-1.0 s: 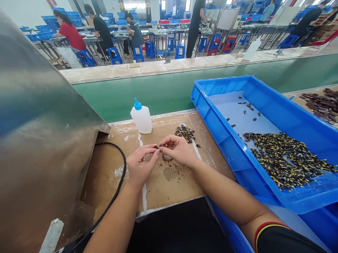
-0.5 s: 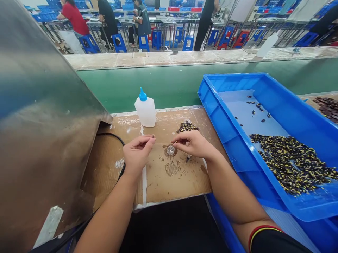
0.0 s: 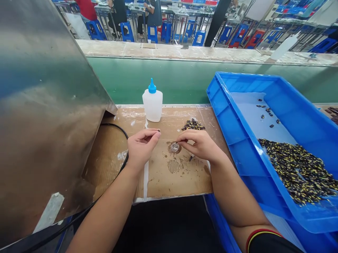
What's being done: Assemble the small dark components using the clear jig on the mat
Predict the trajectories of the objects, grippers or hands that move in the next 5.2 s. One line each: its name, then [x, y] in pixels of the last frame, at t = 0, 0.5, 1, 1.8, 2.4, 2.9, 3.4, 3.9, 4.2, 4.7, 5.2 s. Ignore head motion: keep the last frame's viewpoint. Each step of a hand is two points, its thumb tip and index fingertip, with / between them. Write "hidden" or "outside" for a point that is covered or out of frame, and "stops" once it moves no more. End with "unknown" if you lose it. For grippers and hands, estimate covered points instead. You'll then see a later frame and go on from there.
small dark component body: [159, 131] [159, 131] [160, 131] [159, 133] [163, 137] [164, 137] [165, 137] [166, 137] [166, 137] [166, 135] [167, 133]
small black and yellow insert: [175, 143] [175, 144] [175, 144] [179, 137] [169, 139] [168, 138] [168, 138] [169, 138] [169, 138] [168, 136] [169, 134]
left hand: [160, 134]/[159, 134] [160, 134]/[159, 135] [161, 134]/[160, 135] [159, 133]/[157, 133] [164, 137]/[160, 136] [165, 138]/[162, 136] [164, 138]/[162, 136] [165, 138]/[163, 136] [164, 137]/[162, 136] [166, 137]/[164, 135] [167, 136]/[166, 133]
right hand: [180, 142]/[177, 144] [179, 143]/[176, 145] [179, 142]/[176, 145] [182, 137]/[181, 139] [172, 143]/[170, 140] [171, 142]/[169, 140] [171, 143]/[169, 140] [171, 142]/[169, 139] [171, 141]/[169, 139] [171, 139]/[169, 140] [173, 137]/[170, 136]

